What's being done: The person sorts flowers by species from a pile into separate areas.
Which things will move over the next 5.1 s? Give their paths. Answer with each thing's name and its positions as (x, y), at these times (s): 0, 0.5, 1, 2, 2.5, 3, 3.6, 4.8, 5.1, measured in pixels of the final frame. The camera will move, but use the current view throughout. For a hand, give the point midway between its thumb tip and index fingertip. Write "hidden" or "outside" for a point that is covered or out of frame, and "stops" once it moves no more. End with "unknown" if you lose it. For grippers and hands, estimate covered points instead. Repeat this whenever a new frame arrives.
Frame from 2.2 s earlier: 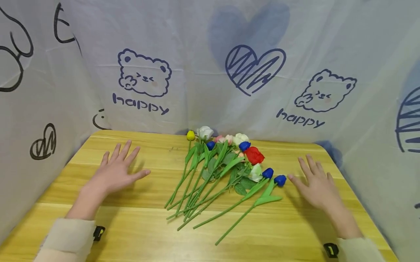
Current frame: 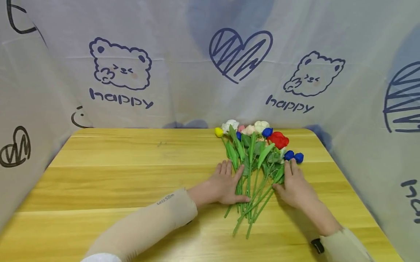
pile of mixed artificial flowers: (254, 165) (277, 165) (290, 162) (293, 161) (291, 163) (285, 166) stops
red rose: (268, 162) (291, 160) (301, 157) (307, 156) (308, 157) (308, 157) (308, 157) (312, 159) (313, 155)
blue tulip: (268, 191) (296, 181) (308, 178) (315, 176) (316, 177) (319, 180) stops
pink tulip: (243, 153) (269, 152) (278, 151) (281, 151) (278, 153) (277, 156) stops
blue tulip: (259, 168) (283, 168) (294, 164) (297, 165) (294, 167) (290, 174) stops
left hand: (245, 178) (271, 180) (285, 183) (287, 183) unknown
right hand: (273, 170) (283, 168) (293, 164) (299, 162) (309, 156) (311, 169) (302, 171) (308, 168) (308, 164)

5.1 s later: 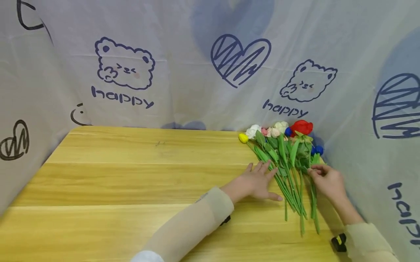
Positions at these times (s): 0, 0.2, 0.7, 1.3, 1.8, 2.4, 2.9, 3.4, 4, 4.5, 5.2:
red rose: (306, 158) (306, 153) (278, 141) (220, 135) (212, 139) (212, 138) (201, 131) (160, 131) (100, 142) (65, 151) (68, 158)
left hand: (275, 179) (271, 174) (251, 152) (212, 156) (206, 161) (205, 160) (195, 154) (155, 154) (100, 161) (63, 169) (63, 172)
right hand: (302, 166) (300, 162) (272, 146) (218, 139) (210, 143) (210, 143) (220, 142) (261, 151) (299, 172) (308, 180) (301, 183)

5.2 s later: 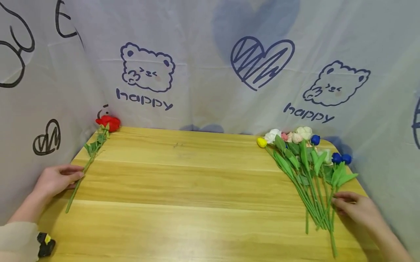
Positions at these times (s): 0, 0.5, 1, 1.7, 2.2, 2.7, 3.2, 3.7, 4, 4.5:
blue tulip: (335, 188) (333, 189) (332, 188) (337, 183) (328, 167) (301, 154) (266, 147) (239, 142) (238, 142) (242, 141)
left hand: (89, 169) (90, 169) (90, 169) (89, 170) (97, 153) (144, 140) (184, 139) (211, 152) (220, 161) (224, 168)
right hand: (325, 193) (322, 191) (324, 191) (329, 186) (316, 174) (291, 162) (259, 154) (234, 151) stops

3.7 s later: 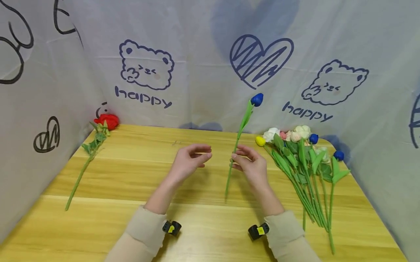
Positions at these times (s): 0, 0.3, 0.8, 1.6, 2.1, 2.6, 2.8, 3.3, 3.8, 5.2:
blue tulip: (238, 140) (237, 141) (240, 139) (240, 139) (235, 141) (208, 144) (195, 148) (190, 153) (194, 162) (195, 161)
pink tulip: (296, 163) (296, 163) (296, 163) (296, 163) (296, 163) (296, 163) (296, 163) (296, 163) (296, 163) (301, 170)
left hand: (210, 150) (218, 159) (223, 166) (222, 167) (217, 166) (195, 165) (186, 166) (181, 169) (182, 175) (183, 177)
right hand: (233, 149) (230, 150) (231, 148) (230, 149) (236, 150) (267, 159) (280, 165) (297, 176) (296, 179) (294, 175)

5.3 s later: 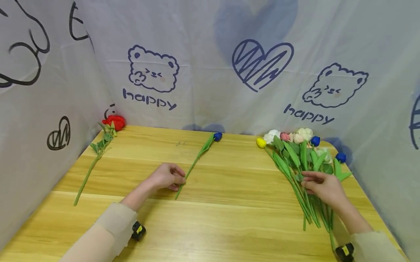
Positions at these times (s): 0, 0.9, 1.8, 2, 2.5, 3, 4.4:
pink tulip: (299, 167) (289, 151) (244, 131) (241, 130) (243, 134) (242, 132) (194, 145)
left hand: (185, 176) (203, 159) (225, 164) (225, 166) (227, 167) (226, 167) (177, 170)
right hand: (295, 175) (286, 164) (238, 147) (236, 147) (235, 148) (235, 148) (306, 169)

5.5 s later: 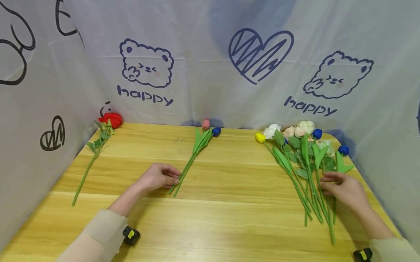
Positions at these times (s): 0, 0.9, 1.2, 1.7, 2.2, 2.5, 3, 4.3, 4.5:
blue tulip: (318, 170) (318, 171) (321, 170) (309, 157) (272, 138) (253, 133) (246, 133) (241, 135) (229, 135)
left hand: (181, 176) (181, 177) (182, 176) (186, 161) (214, 154) (230, 155) (232, 161) (228, 161) (218, 160)
right hand: (313, 175) (313, 176) (314, 174) (301, 161) (267, 148) (248, 143) (241, 143) (241, 146) (245, 149)

